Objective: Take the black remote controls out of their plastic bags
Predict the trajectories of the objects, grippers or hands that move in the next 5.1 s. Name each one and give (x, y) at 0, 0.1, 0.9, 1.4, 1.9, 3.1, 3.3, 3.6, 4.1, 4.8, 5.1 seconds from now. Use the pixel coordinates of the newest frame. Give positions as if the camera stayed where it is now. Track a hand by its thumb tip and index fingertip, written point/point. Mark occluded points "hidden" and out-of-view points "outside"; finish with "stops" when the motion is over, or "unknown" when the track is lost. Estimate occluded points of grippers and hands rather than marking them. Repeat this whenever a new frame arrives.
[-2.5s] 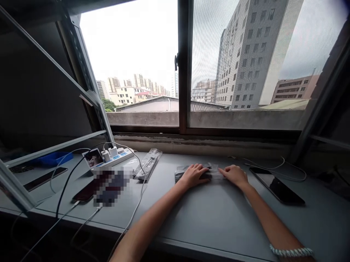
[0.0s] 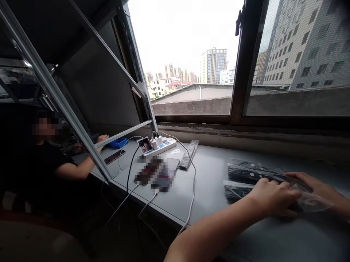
black remote control: (257, 195) (257, 195) (259, 197) (262, 194) (255, 180) (244, 170) (245, 170) (251, 175) (232, 162) (248, 178) (248, 178)
clear plastic bag: (273, 196) (272, 195) (266, 197) (278, 197) (275, 185) (285, 173) (289, 173) (290, 177) (265, 160) (256, 180) (256, 180)
left hand: (302, 213)/(296, 196) (302, 214)/(296, 197) (324, 228)/(304, 200) (325, 234)/(314, 206) (292, 201)/(276, 182) (276, 174)/(265, 161) (277, 176)/(266, 162) (284, 182)/(273, 166) (257, 157)/(246, 148) (209, 150)/(199, 141) (201, 154)/(191, 149)
right hand: (291, 188)/(287, 177) (292, 192)/(285, 178) (292, 189)/(287, 178) (288, 186)/(285, 177) (282, 178)/(287, 173) (299, 163)/(290, 168) (295, 164)/(285, 165) (290, 170)/(285, 166) (318, 160)/(315, 163) (303, 164)/(300, 166) (279, 180)/(275, 171)

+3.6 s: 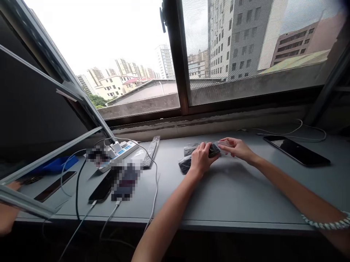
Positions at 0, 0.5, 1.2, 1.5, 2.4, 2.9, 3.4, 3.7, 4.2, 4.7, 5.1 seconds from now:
black remote control: (150, 154) (150, 154) (150, 155) (152, 153) (205, 155) (219, 171) (214, 169) (214, 165) (214, 163) (209, 161) (209, 161)
black remote control: (199, 158) (184, 152) (197, 161) (197, 161) (197, 161) (197, 161) (197, 161) (197, 161) (198, 159) (197, 155) (195, 157)
black remote control: (192, 151) (192, 151) (192, 151) (192, 151) (192, 151) (192, 151) (192, 151) (192, 151) (199, 150) (197, 148) (195, 149)
clear plastic bag: (151, 151) (151, 151) (152, 152) (154, 150) (214, 152) (226, 169) (221, 166) (219, 163) (218, 161) (214, 160) (214, 160)
clear plastic bag: (206, 154) (188, 146) (185, 164) (185, 164) (185, 164) (185, 164) (185, 164) (185, 164) (194, 158) (191, 153) (191, 156)
left hand: (219, 155)/(212, 146) (201, 142)/(194, 137) (168, 147)/(158, 140) (163, 152)/(153, 150) (211, 160)/(214, 147) (230, 178)/(228, 164) (230, 174)/(219, 148) (230, 172)/(217, 149) (221, 155)/(207, 145) (221, 152)/(209, 140) (217, 148)/(204, 140)
right hand: (219, 146)/(218, 143) (233, 134)/(233, 136) (226, 139)/(226, 141) (216, 155)/(214, 149) (214, 157)/(215, 151) (233, 140)/(230, 141) (233, 139)/(230, 141) (226, 143)/(223, 142) (222, 156)/(218, 151) (225, 155)/(220, 150) (226, 154)/(225, 143)

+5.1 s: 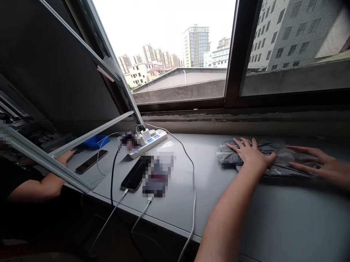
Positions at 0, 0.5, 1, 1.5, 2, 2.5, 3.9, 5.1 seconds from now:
black remote control: (276, 171) (276, 171) (276, 171) (271, 172) (254, 164) (253, 164) (262, 170) (266, 150)
black remote control: (243, 160) (220, 156) (212, 157) (215, 158) stops
black remote control: (246, 151) (223, 146) (212, 147) stops
clear plastic bag: (283, 171) (283, 171) (283, 171) (279, 172) (265, 162) (267, 160) (273, 170) (260, 152)
clear plastic bag: (248, 159) (228, 154) (219, 154) stops
clear plastic bag: (252, 150) (228, 144) (217, 143) stops
black remote in plastic bag: (247, 146) (220, 141) (211, 141) stops
left hand: (278, 153)/(253, 140) (240, 142)/(222, 135) (229, 139)/(214, 134) (313, 185)/(287, 163) (279, 167)/(264, 156) (281, 167)/(265, 154) (292, 176)/(280, 158) (255, 158)/(255, 146)
right hand: (292, 164)/(288, 148) (290, 161)/(287, 154) (315, 149)/(310, 152) (321, 154)/(316, 155) (299, 158)/(301, 158) (306, 145)/(295, 144) (295, 167)/(285, 167) (309, 147)/(298, 147)

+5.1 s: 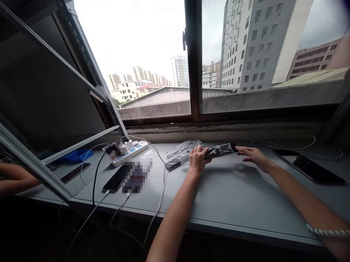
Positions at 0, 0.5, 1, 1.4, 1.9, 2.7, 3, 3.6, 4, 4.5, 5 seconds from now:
black remote control: (214, 153) (236, 148) (221, 149) stops
black remote control: (178, 162) (178, 162) (178, 162) (178, 162) (178, 162) (179, 160) (179, 160) (182, 162) (183, 159) (195, 158) (204, 160)
clear plastic bag: (209, 154) (203, 156) (218, 164) (225, 164) (223, 163) (247, 138) (253, 152) (271, 161) stops
clear plastic bag: (182, 160) (182, 160) (182, 160) (182, 160) (182, 160) (183, 158) (183, 157) (186, 160) (187, 153) (204, 155) (213, 156)
left hand: (209, 160)/(209, 151) (213, 153)/(208, 153) (216, 162)/(216, 163) (220, 161)/(219, 162) (213, 156)/(206, 163) (198, 152)/(194, 145) (191, 153)/(187, 149) (195, 155)/(187, 151) (195, 148)/(186, 147) (209, 157)/(202, 152) (218, 162)/(212, 154)
right hand: (236, 148)/(233, 149) (252, 145)/(248, 146) (232, 148)/(231, 147) (226, 153)/(225, 152) (229, 155)/(228, 156) (251, 143)/(248, 144) (254, 152)/(257, 149) (229, 160)/(231, 159) (228, 158)/(226, 154) (228, 156)/(224, 146) (231, 148)/(229, 149)

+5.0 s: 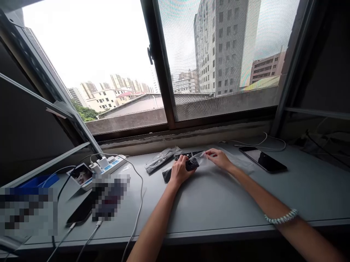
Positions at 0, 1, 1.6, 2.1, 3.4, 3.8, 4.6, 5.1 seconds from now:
black remote control: (180, 170) (180, 173) (178, 174) (177, 167) (207, 155) (196, 160) (192, 165) (194, 165)
clear plastic bag: (188, 165) (187, 171) (185, 172) (183, 166) (175, 167) (167, 156) (168, 159) (178, 160)
left hand: (195, 169)/(189, 161) (196, 172)/(192, 163) (196, 173)/(192, 163) (189, 168)/(188, 159) (175, 156)/(173, 157) (163, 154)/(161, 153) (163, 156)/(168, 158) (175, 156)/(178, 158)
right hand: (205, 154)/(204, 155) (199, 162)/(204, 171) (195, 166)/(201, 171) (194, 165)/(196, 167) (222, 147)/(217, 145) (208, 154)/(209, 152) (202, 164)/(205, 159) (205, 162)/(209, 157)

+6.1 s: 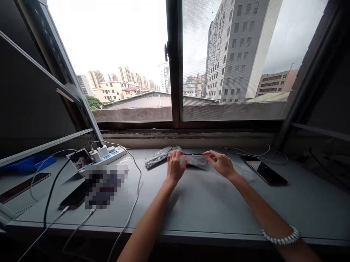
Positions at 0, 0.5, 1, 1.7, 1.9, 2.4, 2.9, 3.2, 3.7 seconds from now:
black remote control: (158, 160) (158, 161) (159, 161) (167, 154) (187, 154) (190, 158) (184, 164) (186, 164) (190, 164)
clear plastic bag: (191, 160) (225, 153) (227, 160) (246, 170) stops
clear plastic bag: (161, 157) (162, 158) (164, 157) (172, 150) (193, 149) (198, 155) (194, 164) (194, 164) (198, 163)
left hand: (185, 156)/(184, 156) (166, 158)/(161, 151) (164, 162)/(158, 157) (172, 157)/(167, 148) (185, 160)/(182, 149) (183, 166)/(185, 154) (181, 168)/(182, 161) (186, 169)/(183, 161) (193, 171)/(191, 160)
right hand: (206, 157)/(204, 156) (233, 149)/(232, 149) (233, 153)/(237, 147) (216, 157)/(215, 154) (213, 152)/(211, 150) (215, 151)/(212, 149) unknown

